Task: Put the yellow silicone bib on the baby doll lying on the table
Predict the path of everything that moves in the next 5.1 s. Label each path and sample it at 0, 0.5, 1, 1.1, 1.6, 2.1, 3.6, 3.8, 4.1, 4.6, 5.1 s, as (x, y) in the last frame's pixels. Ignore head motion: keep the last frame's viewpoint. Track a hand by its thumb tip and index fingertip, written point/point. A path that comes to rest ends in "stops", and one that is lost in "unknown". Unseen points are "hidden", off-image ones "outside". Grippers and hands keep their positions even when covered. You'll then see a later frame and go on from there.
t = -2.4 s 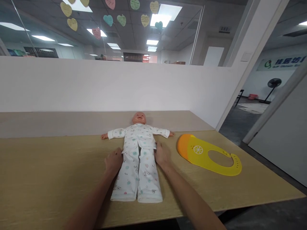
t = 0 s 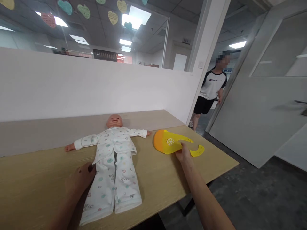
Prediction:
yellow silicone bib with orange pocket: (173, 142) (148, 144) (116, 154) (116, 146) (114, 134) (115, 137) (117, 143) stops
left hand: (96, 166)/(93, 173) (99, 159)/(98, 161) unknown
right hand: (180, 144)/(179, 142) (161, 127)/(155, 120) (136, 118)/(127, 118) (130, 109)/(123, 114) (125, 109)/(122, 108) (125, 120)/(124, 118) (118, 120)/(116, 122) (123, 121)/(121, 123) unknown

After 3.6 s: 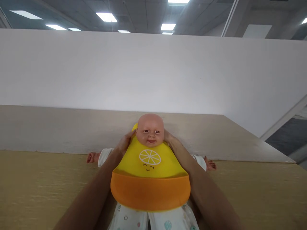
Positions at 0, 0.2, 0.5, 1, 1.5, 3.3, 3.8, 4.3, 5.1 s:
left hand: (138, 132)/(145, 132) (138, 133)/(146, 133) (141, 138)/(145, 135) (139, 138)/(139, 127) (138, 131)/(145, 135) (138, 133)/(138, 134) (138, 133)/(137, 132) (139, 137)/(138, 138) (137, 144)/(137, 141)
right hand: (155, 129)/(152, 129) (164, 133)/(159, 134) unknown

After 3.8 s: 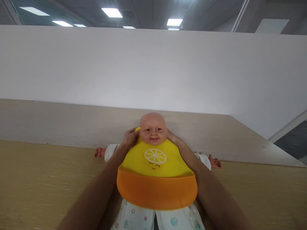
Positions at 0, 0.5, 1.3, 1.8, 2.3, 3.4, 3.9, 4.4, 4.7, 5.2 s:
left hand: (143, 130)/(142, 129) (145, 134)/(143, 135) (143, 141)/(142, 138) (143, 134)/(142, 135) (146, 134)/(142, 137) (144, 134)/(135, 137) (142, 134)/(141, 134) (144, 133)/(147, 128) (144, 130)/(146, 128) (142, 130)/(145, 132)

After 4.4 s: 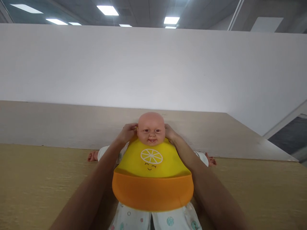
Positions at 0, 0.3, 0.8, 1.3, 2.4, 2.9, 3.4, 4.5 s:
yellow silicone bib with orange pocket: (152, 169) (151, 168) (151, 168) (150, 163) (149, 160) (149, 154) (149, 154) (149, 162)
baby doll in white pajamas: (152, 194) (151, 194) (151, 194) (150, 192) (149, 186) stops
left hand: (141, 132)/(143, 128) (141, 129)/(143, 128) (139, 130)/(141, 131) (136, 131)/(140, 133) (137, 135)/(137, 133) (136, 139)/(134, 137) (126, 139)/(128, 136) unknown
right hand: (155, 130)/(153, 132) (160, 130)/(154, 128) (163, 130)/(158, 129) (162, 133)/(156, 132) (164, 138)/(162, 135) (166, 140)/(165, 133) (175, 140)/(172, 136) (184, 177)/(178, 161)

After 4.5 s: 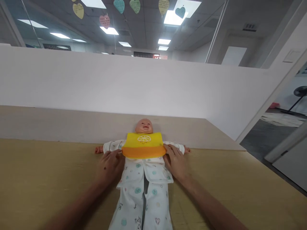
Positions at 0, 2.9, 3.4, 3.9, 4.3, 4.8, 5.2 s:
right hand: (166, 156)/(164, 146) (172, 190)/(168, 177) (172, 190)/(168, 177) (177, 188)/(169, 178) (172, 146)/(169, 145) (156, 128)/(153, 131) (157, 128)/(152, 130)

